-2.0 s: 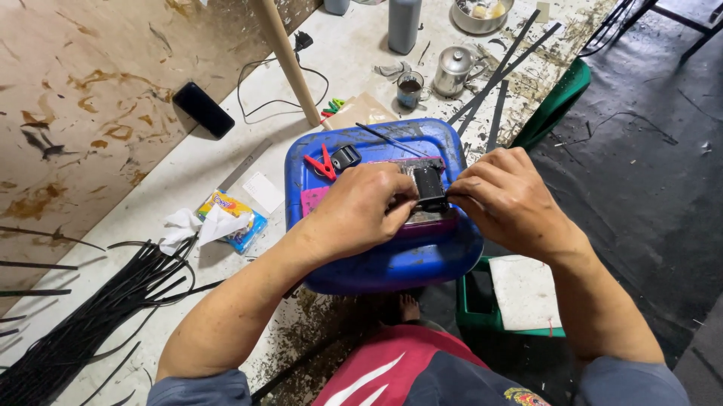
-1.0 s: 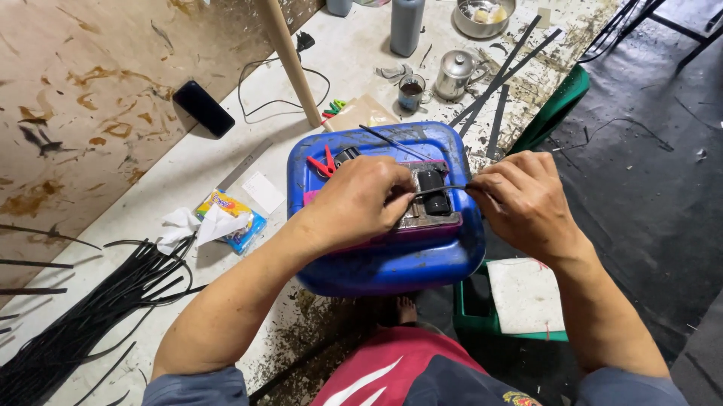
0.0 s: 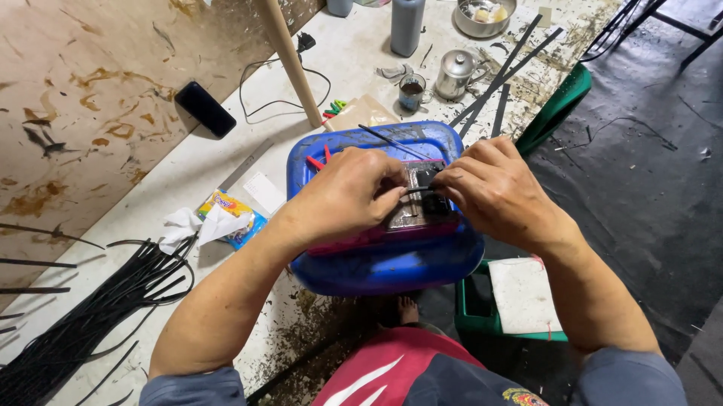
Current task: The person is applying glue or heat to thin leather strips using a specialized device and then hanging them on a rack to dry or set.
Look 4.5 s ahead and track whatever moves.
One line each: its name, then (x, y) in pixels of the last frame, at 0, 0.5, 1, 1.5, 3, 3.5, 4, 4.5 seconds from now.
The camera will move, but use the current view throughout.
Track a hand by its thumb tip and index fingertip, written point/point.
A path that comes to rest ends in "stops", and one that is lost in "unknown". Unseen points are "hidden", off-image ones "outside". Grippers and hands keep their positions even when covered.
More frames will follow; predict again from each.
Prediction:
black leather strip: (420, 189) (435, 189) (425, 191) (442, 192) (471, 191) (489, 189) (508, 191) (525, 216)
left hand: (401, 194)/(402, 194) (402, 194)/(407, 194) (406, 192)/(408, 192) (407, 193)/(409, 192) (415, 193)/(431, 190) (433, 189)/(435, 188) (448, 190)/(457, 182) (466, 208)/(448, 214)
right hand: (440, 186)/(438, 183) (460, 185)/(459, 183) (441, 189)/(442, 184) (472, 190)/(472, 183) (512, 188)/(517, 189) (532, 187)/(540, 188) (555, 193)/(562, 191) (560, 228)/(573, 231)

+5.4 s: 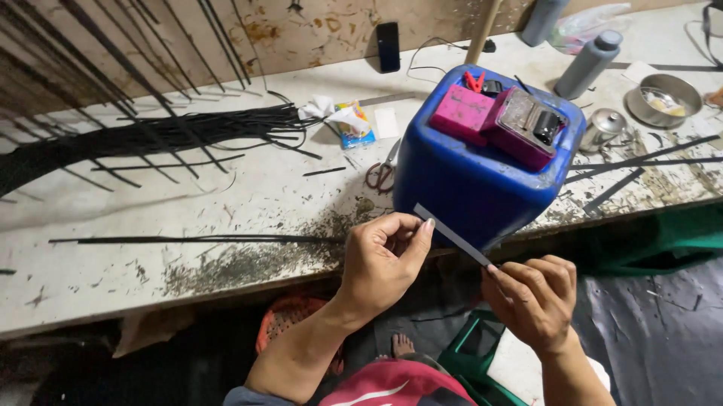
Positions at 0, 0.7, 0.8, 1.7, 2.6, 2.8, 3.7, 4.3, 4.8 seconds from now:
black leather strip: (461, 242) (417, 289) (413, 297) (339, 350) (244, 347) (204, 312) outside outside hidden
left hand: (433, 225)/(428, 243) (410, 300)/(413, 314) (405, 313)/(409, 330) outside outside outside outside outside unknown
right hand: (485, 270)/(491, 271) (415, 297)/(426, 292) (411, 301)/(421, 297) (364, 322)/(373, 319) (252, 294)/(269, 289) (181, 284)/(209, 287) outside outside outside

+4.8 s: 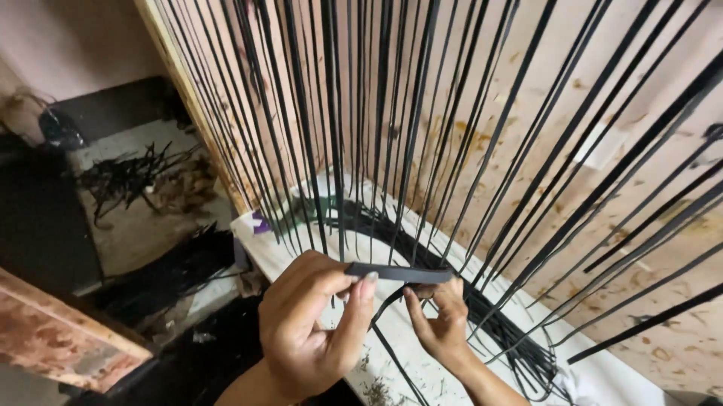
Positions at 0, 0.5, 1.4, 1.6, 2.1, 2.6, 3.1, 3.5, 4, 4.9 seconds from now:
black leather strip: (429, 275) (422, 152) (401, 126) (394, 128) (412, 106) (423, 95) (411, 96) (413, 82) (415, 86) (396, 88)
left hand: (366, 281)/(365, 286) outside/(422, 14) outside outside outside outside outside outside outside outside
right hand: (407, 292)/(412, 301) (408, 236)/(426, 236) outside outside outside outside outside outside outside outside

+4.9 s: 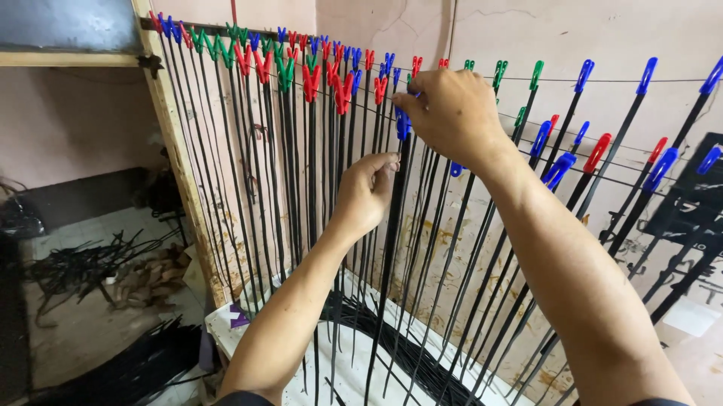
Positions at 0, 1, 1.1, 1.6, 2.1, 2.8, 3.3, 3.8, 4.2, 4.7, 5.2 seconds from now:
black leather strip: (387, 271) (364, 276) (363, 276) (341, 380) (341, 380) (341, 380) (341, 380) (341, 380) hidden hidden hidden
black leather strip: (352, 391) (352, 391) (352, 391) (352, 391) (352, 391) (352, 391) (352, 391) (352, 391) outside outside outside
large blue clothespin: (403, 117) (374, 108) (373, 107) (379, 97) hidden hidden hidden hidden hidden hidden hidden
left hand: (389, 173)/(397, 159) (364, 186)/(373, 170) (363, 187)/(372, 168) (361, 212)/(364, 180) (387, 331)/(392, 319) outside outside outside outside outside outside
right hand: (396, 93)/(421, 115) (362, 82)/(395, 105) (361, 81)/(395, 105) (370, 106)/(393, 95) (420, 263)/(417, 253) (429, 389)/(428, 390) outside outside outside outside outside

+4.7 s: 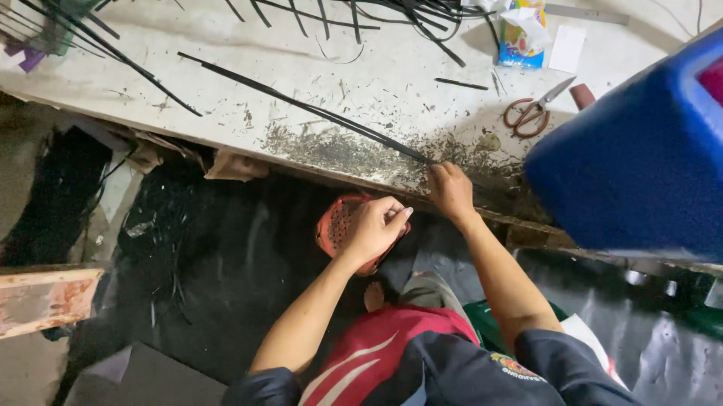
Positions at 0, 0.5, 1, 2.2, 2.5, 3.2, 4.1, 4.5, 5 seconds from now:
black leather strip: (390, 142) (414, 136) (432, 101) (541, 69) (548, 69) (661, 66) outside outside outside
left hand: (409, 214)/(408, 217) (464, 185)/(466, 185) (466, 140)/(467, 132) (516, 73)/(520, 76) (525, 74)/(526, 79) (640, 63)/(650, 55) outside outside outside
right hand: (430, 177)/(432, 169) (438, 174)/(441, 166) (459, 143)/(462, 135) (539, 98)/(526, 98) (536, 99)/(527, 98) (676, 80)/(679, 75) outside outside outside

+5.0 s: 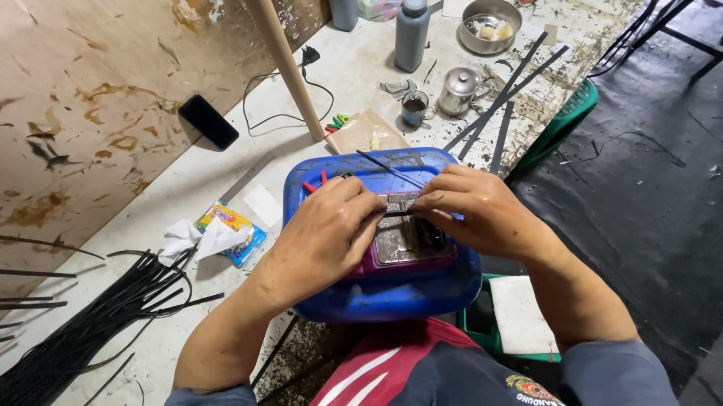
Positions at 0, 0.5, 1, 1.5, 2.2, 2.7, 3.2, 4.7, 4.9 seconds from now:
black leather strip: (398, 213) (411, 214) (430, 209) (432, 213) (434, 216) (429, 218) (423, 220) (432, 225) (435, 225)
left hand: (379, 217)/(384, 211) (393, 218)/(394, 214) (410, 216)/(413, 214) (403, 219)/(408, 222) (404, 223)/(407, 226) (403, 224)/(408, 228) (405, 226)/(409, 230) (407, 235)/(409, 234) (406, 235)/(409, 234)
right hand: (416, 209)/(414, 213) (430, 211)/(430, 213) (446, 210)/(440, 209) (463, 210)/(458, 215) (465, 212)/(463, 216) (454, 215)/(451, 220) (443, 216)/(439, 220) (458, 220)/(456, 221) (460, 222)/(459, 220)

